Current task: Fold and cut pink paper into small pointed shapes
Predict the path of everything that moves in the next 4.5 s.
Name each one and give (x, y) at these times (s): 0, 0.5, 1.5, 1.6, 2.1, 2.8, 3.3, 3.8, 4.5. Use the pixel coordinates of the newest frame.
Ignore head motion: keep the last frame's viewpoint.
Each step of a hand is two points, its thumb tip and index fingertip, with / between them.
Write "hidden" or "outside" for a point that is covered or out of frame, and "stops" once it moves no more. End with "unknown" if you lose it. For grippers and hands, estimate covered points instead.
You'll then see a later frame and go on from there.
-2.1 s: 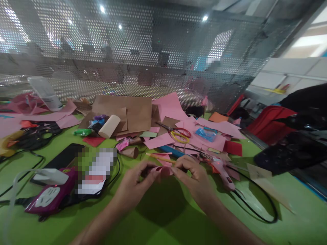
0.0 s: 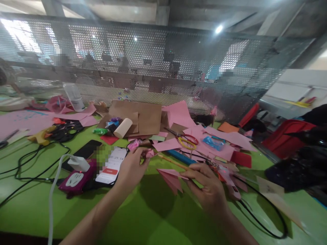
large folded pink paper: (171, 180) (173, 181) (173, 194) (173, 194) (173, 194) (172, 195) (171, 196) (162, 189) (165, 197)
small folded pink paper: (150, 154) (150, 155) (170, 166) (171, 166) (158, 164) (153, 163) stops
yellow pencil: (173, 163) (173, 163) (173, 163) (173, 163) (173, 163) (173, 163) (182, 160) (175, 168) (166, 185)
left hand: (148, 157)/(149, 152) (146, 151)/(149, 150) (163, 168)/(166, 159) (164, 168)/(167, 160) (151, 162)/(157, 158) (160, 191)/(161, 190) (158, 196)/(159, 192) (157, 190)/(162, 182) (156, 201)/(163, 194)
right hand: (186, 176)/(181, 176) (188, 177)/(183, 177) (186, 168)/(183, 176) (187, 168)/(184, 177) (188, 169)/(185, 174) (188, 173)/(186, 175) (192, 171)/(183, 167) (186, 175)/(180, 164) (176, 188)/(167, 181)

